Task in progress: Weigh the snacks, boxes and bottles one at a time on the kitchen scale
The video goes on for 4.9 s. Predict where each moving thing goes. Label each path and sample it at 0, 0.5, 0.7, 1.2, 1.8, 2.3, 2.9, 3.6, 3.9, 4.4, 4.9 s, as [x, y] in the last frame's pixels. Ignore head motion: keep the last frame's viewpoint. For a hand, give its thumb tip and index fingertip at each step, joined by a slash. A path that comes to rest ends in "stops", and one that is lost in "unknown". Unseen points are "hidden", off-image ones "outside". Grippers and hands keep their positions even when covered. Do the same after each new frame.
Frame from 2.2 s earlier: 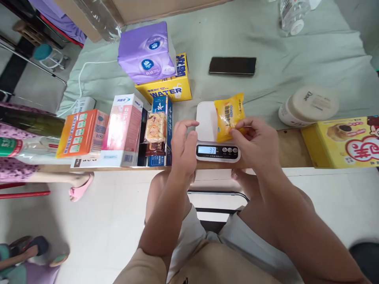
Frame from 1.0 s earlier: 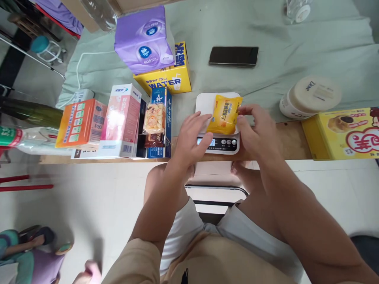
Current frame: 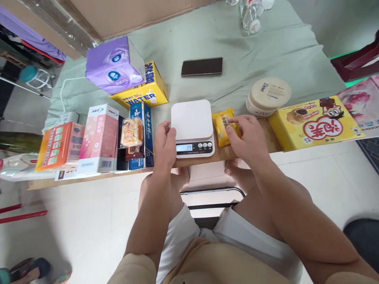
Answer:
small yellow packet: [224, 127] [207, 138] stops
clear-wrapped pastry snack: [131, 132] [131, 132] [131, 133] [132, 132] [234, 116] [223, 120] [213, 124] stops
brown cocoa snack packet: [134, 151] [134, 151] [134, 151] [134, 151] [134, 151] [134, 151] [134, 151] [138, 134] [202, 98] [233, 117] [235, 122]
right hand: [227, 128]/[225, 123] [182, 144]/[177, 137] [148, 158]/[139, 140] [134, 159]/[128, 140] [232, 126]/[233, 122] [223, 127]/[226, 109] [228, 126]/[227, 106] [141, 153]/[136, 149] [206, 124]/[201, 117] [231, 129]/[230, 122] [175, 156]/[169, 150]

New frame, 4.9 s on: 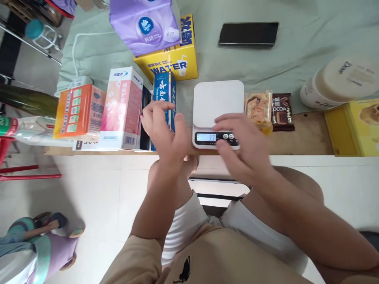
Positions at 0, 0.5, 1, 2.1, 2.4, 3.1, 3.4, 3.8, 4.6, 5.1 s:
blue toothpaste box: [164, 99] [160, 104] [163, 103] outside outside [283, 68] [287, 66] [284, 73] stops
pink toothpaste box: [122, 108] [122, 108] [122, 108] [122, 108] [122, 108] [122, 108] [122, 108] [122, 108] [123, 103] [125, 95]
left hand: [179, 112]/[178, 111] [169, 119]/[166, 113] [162, 115]/[164, 115] [315, 16]/outside [294, 16]/outside [262, 52]/[272, 44] [265, 57]/[276, 52] [287, 0]/outside [127, 115]/[121, 100] [130, 108]/[120, 101]
right hand: [219, 140]/[210, 132] [162, 145]/[158, 130] [155, 152]/[156, 135] [322, 130]/[339, 101] [272, 147]/[297, 129] [241, 137]/[249, 116] [235, 140]/[237, 121] [227, 122]/[231, 112] [155, 144]/[143, 125] [141, 152]/[128, 122]

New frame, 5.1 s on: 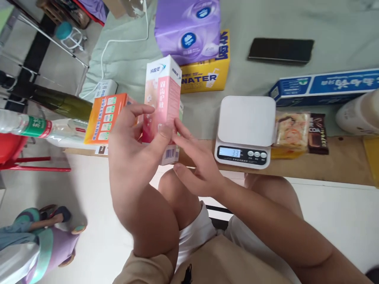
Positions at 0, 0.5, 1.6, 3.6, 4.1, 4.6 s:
pink toothpaste box: [162, 106] [290, 54] [320, 73] stops
light green toothpaste box: [181, 113] [181, 113] [181, 113] [181, 113] [181, 113] [196, 113]
silver and black R&O toothpaste box: [266, 98] [266, 98] [266, 98] [165, 117] [154, 107] [150, 109]
left hand: [171, 122]/[161, 114] [305, 102]/[304, 63] [287, 92]/[312, 70] [169, 137]/[176, 112] [167, 130]/[167, 111] [160, 131]/[160, 113]
right hand: [174, 166]/[164, 134] [293, 152]/[312, 134] [326, 122]/[357, 87] unknown

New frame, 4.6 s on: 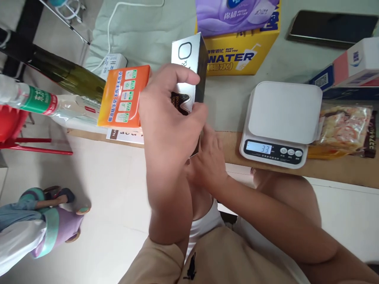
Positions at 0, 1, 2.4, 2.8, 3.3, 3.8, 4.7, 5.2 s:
light green toothpaste box: [234, 98] [305, 100] [329, 96] [324, 105] [315, 101] [306, 104] outside outside
silver and black R&O toothpaste box: [187, 83] [239, 90] [214, 107] stops
left hand: [191, 114]/[201, 89] [232, 112]/[242, 86] [308, 93]/[319, 90] outside/[330, 98] [296, 76]/[290, 85] [293, 72]/[289, 69] unknown
right hand: [177, 155]/[189, 130] [276, 152]/[291, 132] outside/[377, 170] [299, 159]/[324, 145] [314, 143]/[337, 131] [346, 144]/[378, 127] outside unknown

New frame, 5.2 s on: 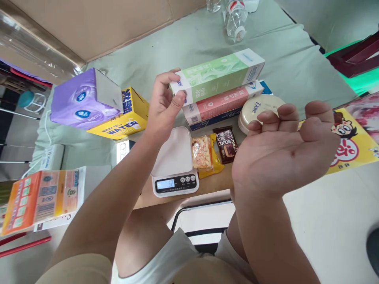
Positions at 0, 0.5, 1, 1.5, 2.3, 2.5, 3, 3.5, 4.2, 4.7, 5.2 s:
light green toothpaste box: [218, 77] [225, 86] [225, 87] [225, 90] stops
silver and black R&O toothpaste box: [124, 151] [124, 151] [124, 151] [124, 151] [116, 167] [144, 161] [163, 158] [163, 158] [169, 155] [151, 44] [229, 65]
left hand: [185, 96]/[181, 86] [197, 119]/[185, 90] [197, 126]/[187, 97] [79, 177]/[88, 169] unknown
right hand: [298, 132]/[293, 106] [307, 132]/[303, 104] [303, 132]/[298, 106] [173, 161]/[170, 160] [107, 218]/[112, 193] [136, 204]/[139, 176] [186, 190]/[178, 180] [193, 185]/[185, 174] [189, 190]/[184, 179] [236, 162]/[226, 154] [256, 149]/[248, 142]

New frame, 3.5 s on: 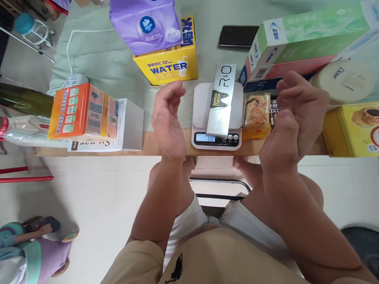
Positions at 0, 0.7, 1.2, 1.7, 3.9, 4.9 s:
silver and black R&O toothpaste box: [221, 100] [222, 101] outside outside [328, 5] [328, 5]
purple tissue pack: [146, 24] [146, 24] [146, 24] [146, 24] [146, 24] outside
left hand: [159, 103]/[180, 85] [219, 131]/[210, 102] outside [308, 13]/outside [134, 76]/[151, 49] [137, 78]/[143, 56]
right hand: [275, 116]/[276, 100] [281, 114]/[276, 104] [362, 84]/[352, 75] outside outside/[169, 16] outside

